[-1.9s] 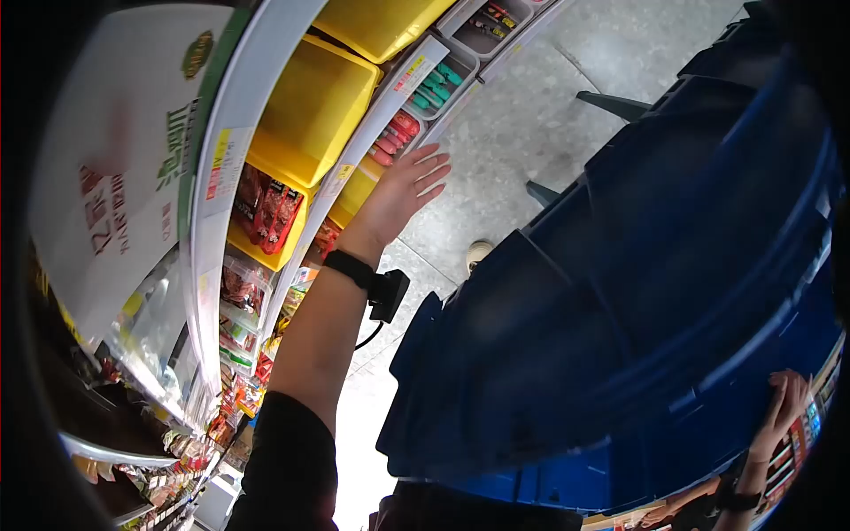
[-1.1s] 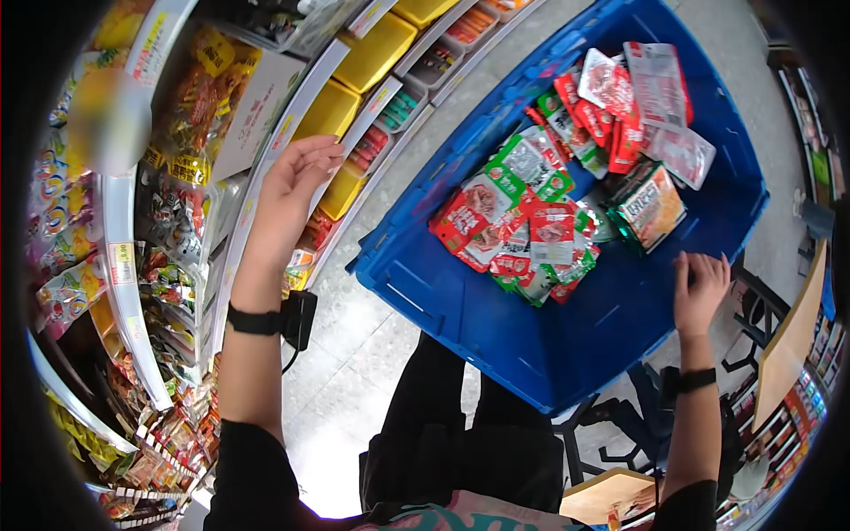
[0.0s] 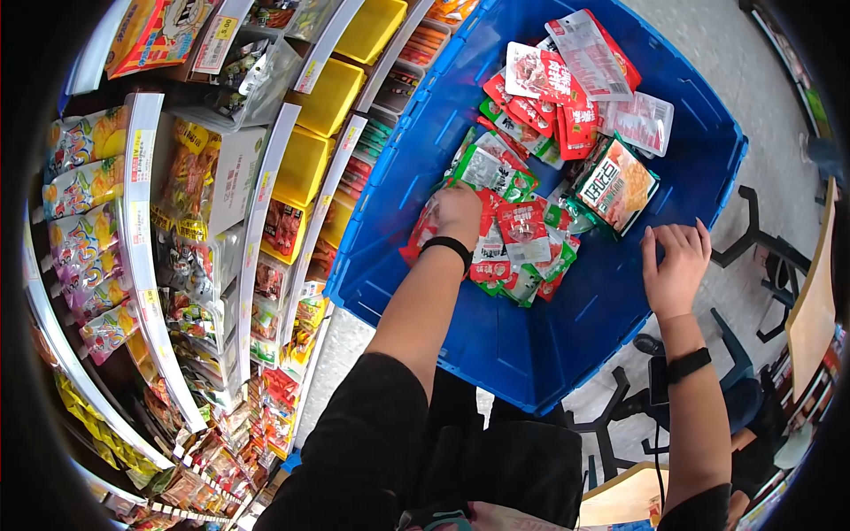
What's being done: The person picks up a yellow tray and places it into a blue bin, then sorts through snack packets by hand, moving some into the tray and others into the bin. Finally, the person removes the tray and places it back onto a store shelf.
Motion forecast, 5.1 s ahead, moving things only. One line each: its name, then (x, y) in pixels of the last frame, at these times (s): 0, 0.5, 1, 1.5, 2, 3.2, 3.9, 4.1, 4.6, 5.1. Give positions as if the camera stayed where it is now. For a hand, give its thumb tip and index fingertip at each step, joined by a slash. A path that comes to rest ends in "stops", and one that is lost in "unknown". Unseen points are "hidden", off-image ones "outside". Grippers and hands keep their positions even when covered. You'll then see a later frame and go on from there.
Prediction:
green and white snack packet: (465, 199) (517, 239) (550, 268) (624, 252) (628, 250) (639, 230) (598, 168) (437, 149) (327, 181) (307, 200)
green and white snack packet: hidden (473, 241) (505, 236) (578, 235) (554, 230) (632, 232) hidden hidden hidden hidden
left hand: (462, 216)/(458, 190) (513, 195)/(510, 195) (549, 226)/(543, 211) (586, 197)/(586, 205) (537, 181)/(545, 188) (654, 243)/(639, 228) (587, 166)/(581, 170) (386, 125)/(417, 130) (303, 197)/(311, 190) (290, 219)/(298, 213)
right hand: (653, 230)/(657, 238) (654, 232)/(657, 239) (645, 235)/(653, 247) (653, 231)/(663, 244) (651, 230)/(663, 245) (649, 242)/(658, 238) (634, 242)/(650, 245) (638, 238)/(653, 246) stops

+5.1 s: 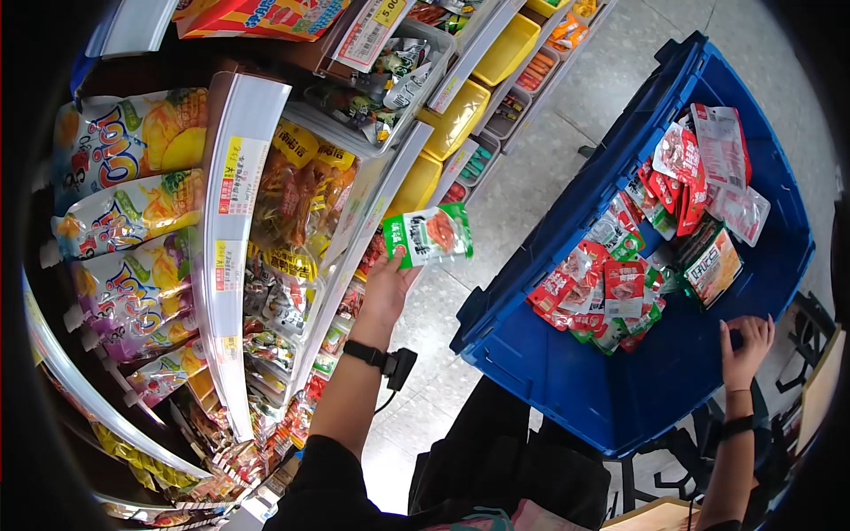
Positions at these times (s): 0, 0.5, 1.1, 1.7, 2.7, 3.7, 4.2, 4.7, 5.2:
yellow plastic tray: (414, 186) (414, 186) (419, 190) (444, 235) (577, 328) (772, 268) (758, 255) stops
green and white snack packet: (428, 236) (413, 186) (415, 186) (451, 246) (585, 265) (768, 226) stops
green and white snack packet: hidden hidden hidden hidden (579, 365) (774, 290) stops
green and white snack packet: (615, 232) (615, 232) (615, 232) (615, 232) (615, 232) (615, 232) (612, 233) (651, 215) (740, 260)
left hand: (398, 250)/(405, 243) (407, 222)/(390, 209) (416, 229)/(410, 224) (445, 304)/(443, 297) (467, 427)/(497, 415) (721, 298)/(732, 290) (609, 249)/(621, 226) (649, 234)/(645, 222) (720, 226)/(724, 195)

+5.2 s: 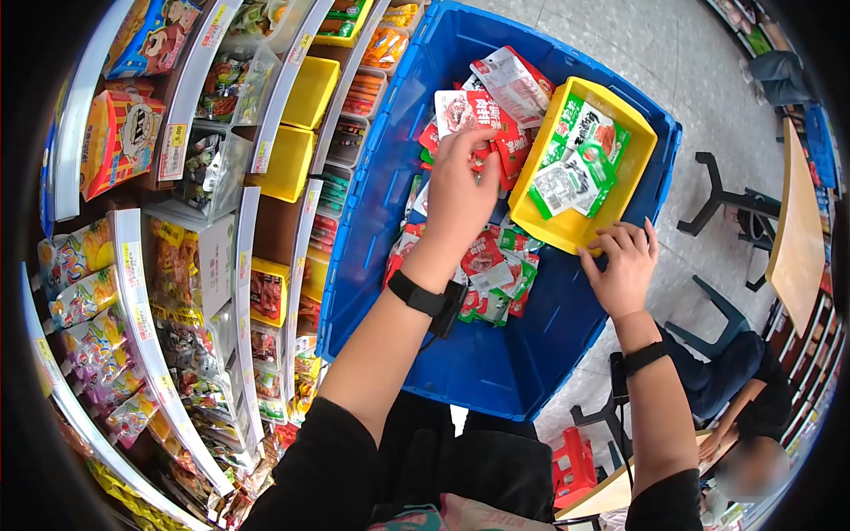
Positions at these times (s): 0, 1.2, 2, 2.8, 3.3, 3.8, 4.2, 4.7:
yellow plastic tray: (583, 166) (587, 165) (600, 169) (589, 170) stops
green and white snack packet: (571, 181) (571, 181) (629, 153) (582, 185) stops
green and white snack packet: hidden hidden hidden hidden (528, 261) (528, 261) (505, 266) (498, 244)
left hand: (496, 161)/(488, 130) (556, 251)/(571, 236) (605, 184)/(615, 162) (532, 165)/(549, 154) (493, 260)/(506, 251) (451, 203)/(452, 177) (485, 260)/(490, 252) (500, 268)/(507, 262)

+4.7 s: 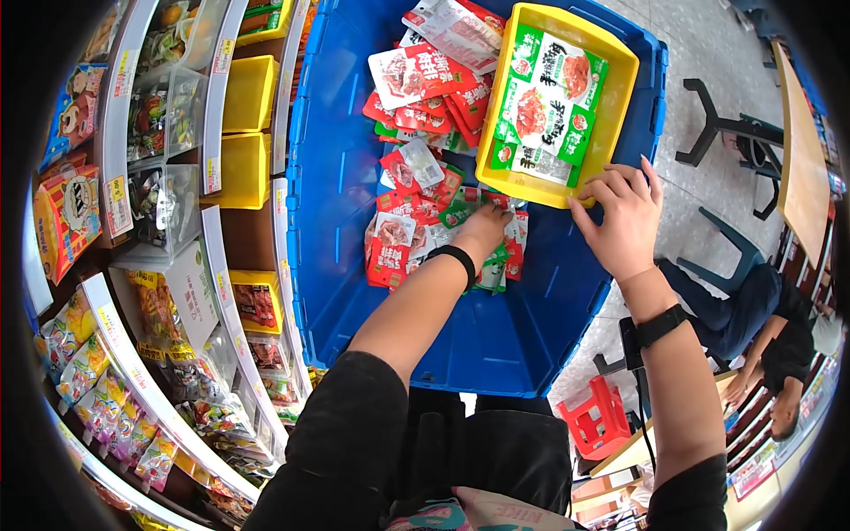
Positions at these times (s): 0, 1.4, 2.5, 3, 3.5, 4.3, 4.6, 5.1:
green and white snack packet: (475, 208) (556, 114) stops
green and white snack packet: hidden (448, 195) (438, 98) (556, 98) (566, 67) stops
left hand: (488, 232)/(495, 223) (451, 192)/(454, 180) (407, 106)/(392, 97) (543, 167)/(556, 134) (497, 84)/(521, 60) (475, 231)/(479, 225) (476, 241)/(478, 240) (489, 242)/(491, 238)

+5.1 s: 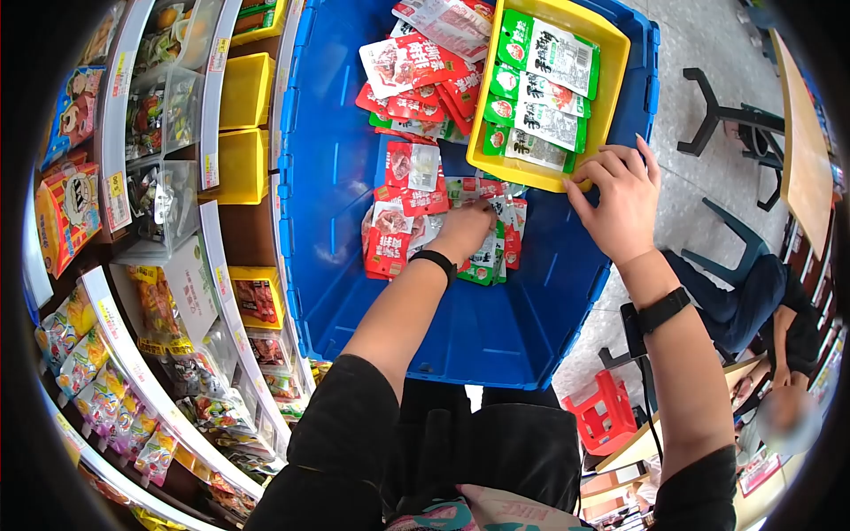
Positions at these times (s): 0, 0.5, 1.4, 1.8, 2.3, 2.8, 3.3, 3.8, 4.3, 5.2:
green and white snack packet: (483, 252) (485, 258) (500, 62) (573, 83) (558, 75) (564, 71) (556, 107) (550, 71) stops
green and white snack packet: hidden hidden (578, 47) (602, 132) (602, 132) (604, 37) (539, 143) (559, 133) (532, 137) (532, 137)
left hand: (487, 231)/(489, 228) (495, 235)/(492, 228) (448, 71)/(464, 32) (581, 174)/(595, 158) (561, 105)/(521, 42) (554, 48)/(531, 27) (553, 75)/(538, 58) (558, 146)/(571, 123) (403, 82)/(402, 67) (426, 208)/(403, 176)

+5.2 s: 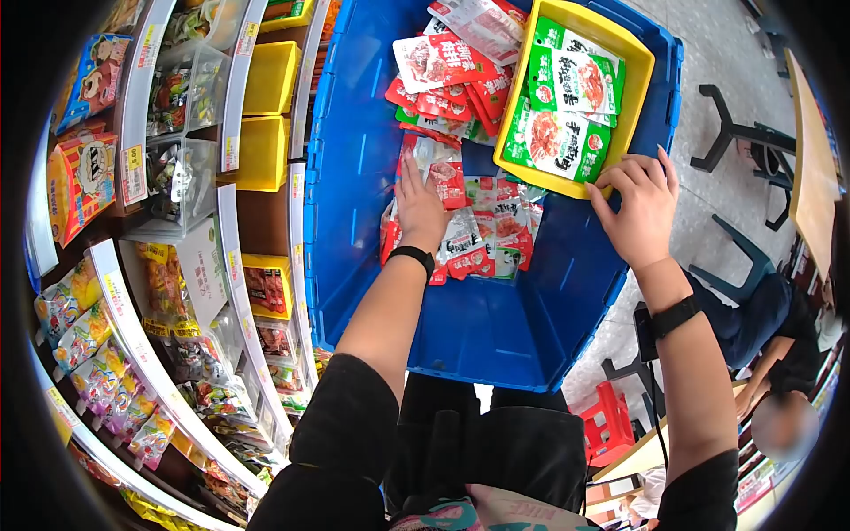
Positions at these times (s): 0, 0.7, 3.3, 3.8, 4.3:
red snack packet: (436, 173) (439, 184) (462, 228) (475, 248) (482, 245)
left hand: (446, 207)/(425, 173) (398, 175)/(393, 172) (449, 221)/(444, 205) (455, 267)/(452, 232) (466, 268)/(466, 232)

